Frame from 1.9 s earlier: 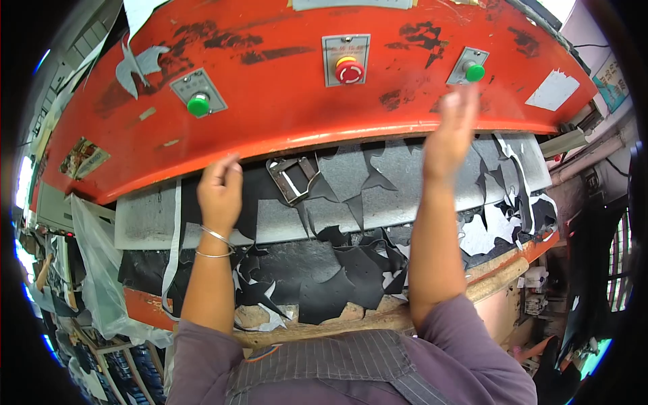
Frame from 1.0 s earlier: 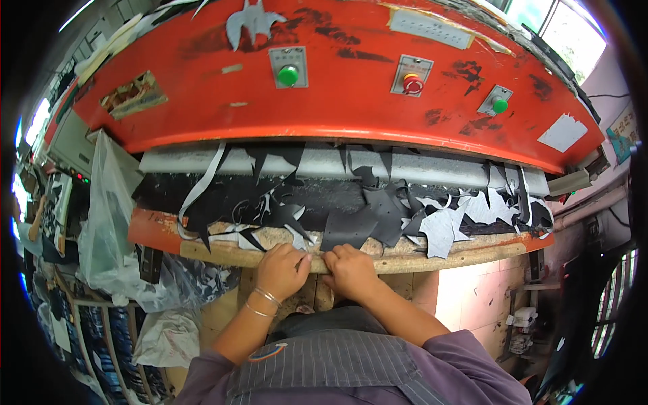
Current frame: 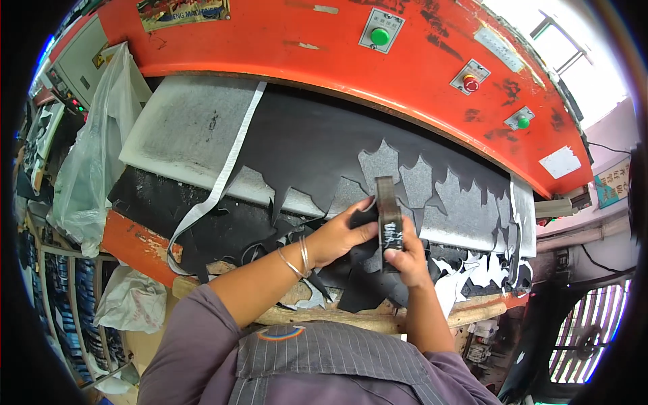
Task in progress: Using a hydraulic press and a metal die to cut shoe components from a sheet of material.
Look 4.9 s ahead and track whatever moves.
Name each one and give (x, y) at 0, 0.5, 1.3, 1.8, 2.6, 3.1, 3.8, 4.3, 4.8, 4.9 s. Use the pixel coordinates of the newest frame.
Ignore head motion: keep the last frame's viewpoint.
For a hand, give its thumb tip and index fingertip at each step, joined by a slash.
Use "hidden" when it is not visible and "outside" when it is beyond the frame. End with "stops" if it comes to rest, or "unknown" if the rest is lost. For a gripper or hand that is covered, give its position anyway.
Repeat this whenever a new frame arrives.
metal cutting die: (389, 223) (334, 138) (322, 143) (324, 143) hidden hidden (372, 174) (298, 212) (309, 150) (297, 153)
sliding press table with wooden handle: (314, 238) (314, 238) (314, 238) (341, 234) (338, 242) (332, 231) (327, 240) stops
left hand: (375, 223)/(379, 201) (307, 222)/(294, 180) (303, 159)/(288, 129) (301, 156)/(286, 123) (282, 260)/(269, 263) (281, 292)/(275, 289) (337, 196)/(334, 170) (302, 262)/(308, 251) (277, 217)/(271, 199) (258, 184)/(258, 159)
right hand: (385, 256)/(378, 231) (313, 156)/(341, 146) (342, 177)/(355, 150) (347, 170)/(366, 144) (369, 264)/(384, 232) (305, 311)/(312, 299) (370, 189)/(379, 175) (299, 237)/(318, 218) (299, 175)/(330, 153) (286, 191)/(329, 147)

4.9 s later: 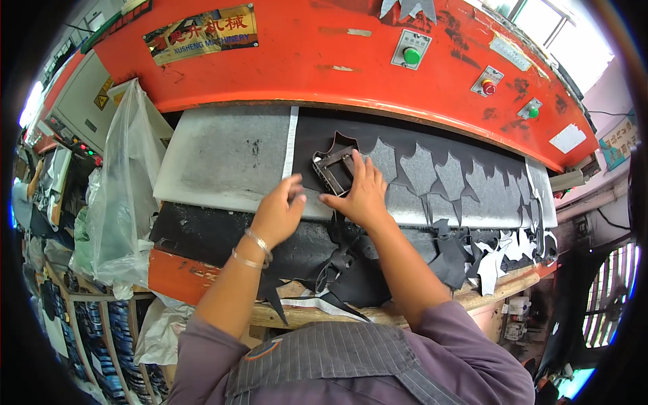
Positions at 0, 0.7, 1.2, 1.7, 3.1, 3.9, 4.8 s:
metal cutting die: (336, 164) (329, 164) hidden hidden (336, 240) (461, 211) hidden
stack of black cut pieces: hidden hidden hidden hidden hidden (316, 239) (375, 254)
left hand: (303, 200)/(297, 175) (293, 188)/(286, 152) (354, 146)/(356, 137) (350, 253)/(335, 258) (325, 242)/(323, 206) (304, 250)/(292, 228) (370, 268)/(350, 237)
right hand: (327, 200)/(363, 152) (322, 209)/(359, 164) (538, 145)/(544, 147) (529, 186)/(537, 182) (329, 260)/(331, 246) (431, 230)/(436, 217) (508, 224)/(506, 228)

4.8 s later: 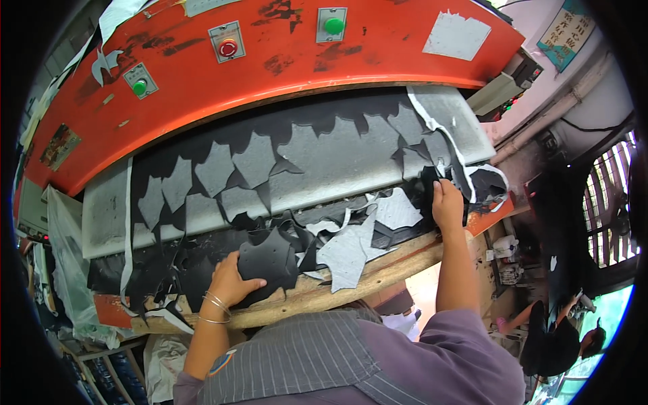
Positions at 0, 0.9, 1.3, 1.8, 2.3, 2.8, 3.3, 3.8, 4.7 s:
stack of black cut pieces: (267, 263) (221, 275) (209, 276) (168, 299) (242, 265) (186, 284) (282, 239) (246, 255) (167, 378)
black cut shoe piece: (437, 189) (451, 186) (339, 261) (357, 262) (352, 268) (267, 241) hidden hidden hidden
grey-backed cut shoe piece: (345, 256) (345, 256) (345, 256) (345, 256) (345, 256) (345, 256) (345, 256) (284, 255) hidden
left hand: (262, 279)/(239, 254) (224, 289)/(207, 274) (206, 286)/(199, 270) (167, 305)/(163, 290) (238, 277)/(228, 263) (197, 294)/(188, 271) (280, 248)/(264, 230) (249, 270)/(247, 243) (186, 384)/(184, 377)
right hand: (436, 182)/(438, 188) (460, 190)/(480, 166) (342, 259)/(347, 244) (366, 256)/(365, 244) (359, 258)/(352, 250) (268, 241)/(272, 223) (299, 234)/(282, 221) (314, 241)/(317, 231) (392, 109)/(392, 101)

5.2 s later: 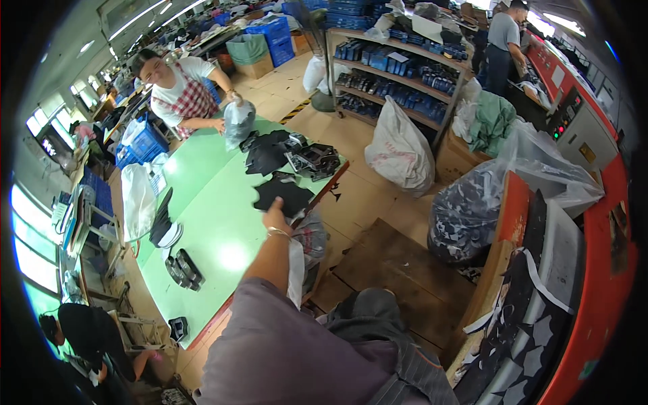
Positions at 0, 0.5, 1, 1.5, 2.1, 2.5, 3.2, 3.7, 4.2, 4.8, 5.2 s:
black material sheet: (532, 344) (532, 344) (553, 348) (531, 366) (505, 395) stops
stack of black cut pieces: (282, 194) (246, 180) hidden hidden hidden hidden hidden hidden hidden hidden hidden
left hand: (278, 198)/(274, 198) (371, 182)/(371, 184) (532, 254)/(533, 241) (526, 241)/(531, 226) (538, 289)/(549, 288) outside outside outside outside (530, 342)/(543, 320) (591, 250)/(588, 214)
right hand: (528, 357)/(538, 348) outside outside outside outside outside outside outside outside outside outside

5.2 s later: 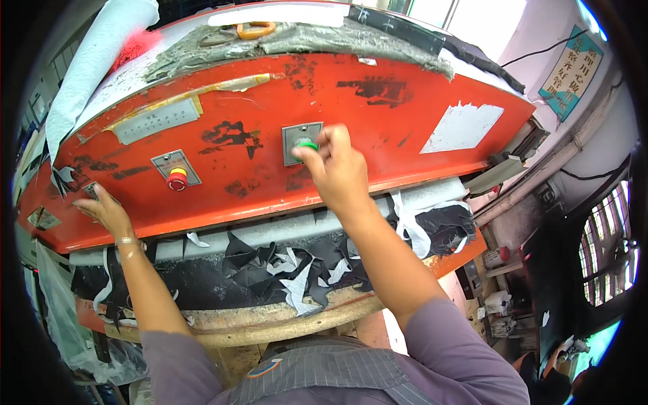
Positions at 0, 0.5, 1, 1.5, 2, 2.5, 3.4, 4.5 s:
metal cutting die: (362, 191) (360, 184) (359, 178) (374, 245) (321, 191) (317, 195) (327, 202) hidden
sliding press table with wooden handle: (273, 271) (284, 263) (294, 273) (294, 273) (294, 273) (294, 273) (287, 275) (278, 267)
grey-backed cut shoe piece: hidden hidden hidden (356, 227) (291, 296) stops
left hand: (97, 185)/(79, 200) (282, 319)/(276, 316) (297, 288)/(295, 290) (348, 230)/(347, 224) (296, 269)/(279, 247) (307, 229)/(292, 197) (277, 221)/(274, 204) (285, 318)/(281, 320)
right hand: (294, 153)/(320, 143) (332, 315)/(330, 302) (341, 202)/(363, 189) (371, 255)/(367, 237) (314, 193)/(334, 176) (342, 224)/(349, 197) (344, 221)/(357, 198) (333, 322)/(327, 303)

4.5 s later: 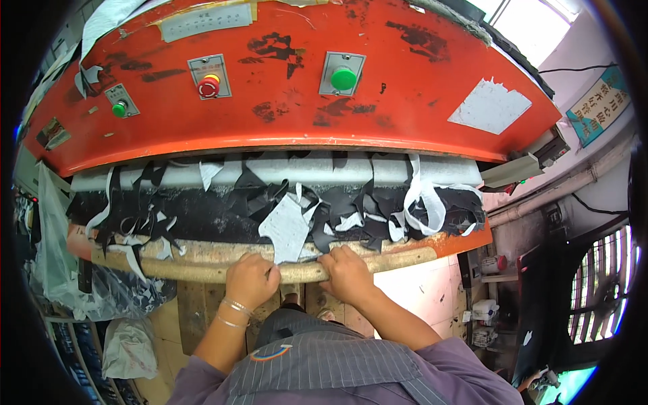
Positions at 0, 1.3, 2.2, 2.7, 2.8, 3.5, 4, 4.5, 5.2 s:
metal cutting die: hidden (346, 213) (304, 143) (297, 146) (296, 146) (308, 156) (308, 156) (308, 156) (319, 202)
sliding press table with wooden handle: (278, 215) (267, 234) (267, 234) (267, 234) (267, 234) (267, 234) (267, 234) (248, 227) (244, 230)
left hand: (276, 270)/(271, 272) (321, 186)/(313, 172) (300, 194)/(281, 160) (294, 189)/(266, 161) (294, 191)/(266, 162) (152, 110)/(157, 115) (239, 273)/(236, 271) (252, 293)/(246, 293) (310, 195)/(313, 173)
right hand: (324, 285)/(322, 263) (346, 220)/(338, 216) (317, 158)/(331, 142) (322, 183)/(331, 154) (322, 184)/(332, 153) (350, 93)/(375, 81) (284, 296)/(292, 273) (295, 295)/(306, 278) (318, 207)/(322, 197)

